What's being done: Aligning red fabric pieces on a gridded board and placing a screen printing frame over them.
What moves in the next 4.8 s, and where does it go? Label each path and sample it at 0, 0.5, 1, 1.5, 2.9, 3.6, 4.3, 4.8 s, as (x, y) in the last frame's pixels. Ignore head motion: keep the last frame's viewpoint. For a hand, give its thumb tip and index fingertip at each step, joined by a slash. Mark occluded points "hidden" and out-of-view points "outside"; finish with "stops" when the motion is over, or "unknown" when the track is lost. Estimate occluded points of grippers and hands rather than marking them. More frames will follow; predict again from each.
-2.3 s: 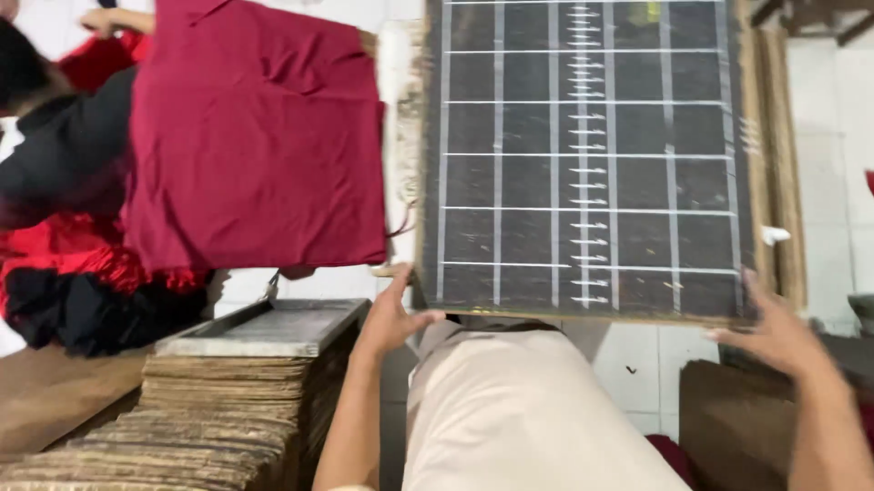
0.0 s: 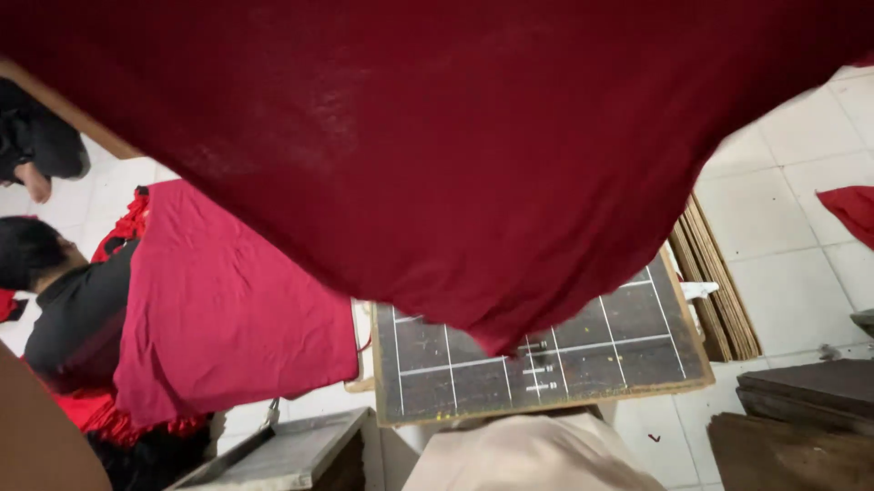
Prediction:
dark red shirt panel: hidden hidden (434, 31) (485, 139) (500, 217) (503, 233) (499, 239) (511, 238)

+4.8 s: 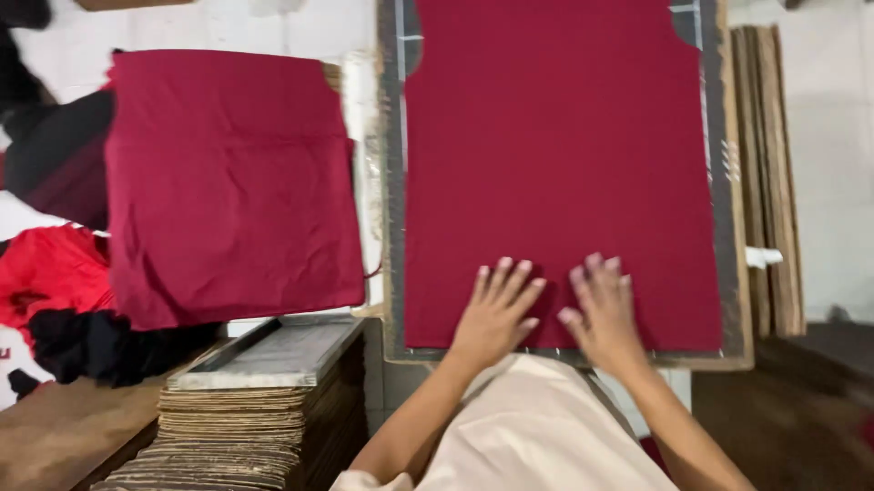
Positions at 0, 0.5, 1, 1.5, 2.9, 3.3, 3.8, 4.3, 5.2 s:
left hand: (529, 316)/(534, 279) (479, 247)/(472, 202) (508, 127)/(497, 79) (503, 72)/(483, 38) (589, 193)/(595, 143) (563, 328)/(568, 282) (485, 317)/(445, 285) (623, 319)/(590, 284) (753, 362)/(728, 303)
right hand: (568, 315)/(577, 273) (598, 241)/(593, 202) (557, 146)/(537, 113) (580, 68)/(565, 27) (607, 70)/(636, 34) (643, 267)/(667, 231) (629, 247)/(652, 205) (679, 335)/(673, 287) (805, 317)/(802, 319)

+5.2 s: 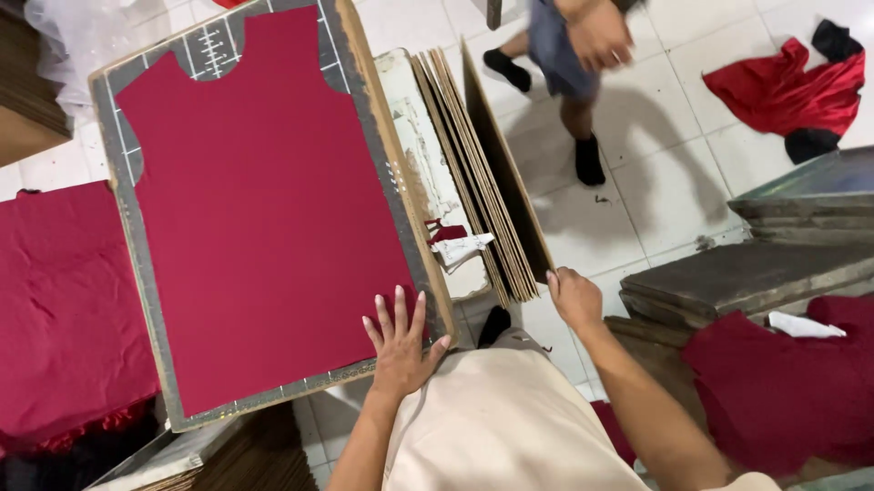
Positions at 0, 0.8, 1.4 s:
black gridded board: (508, 164) (453, 231) (393, 160)
left hand: (451, 343)/(424, 296) (494, 286)/(477, 270) (316, 224)/(310, 195)
right hand: (548, 280)/(557, 281) (378, 117)/(381, 98) (570, 258)/(561, 266)

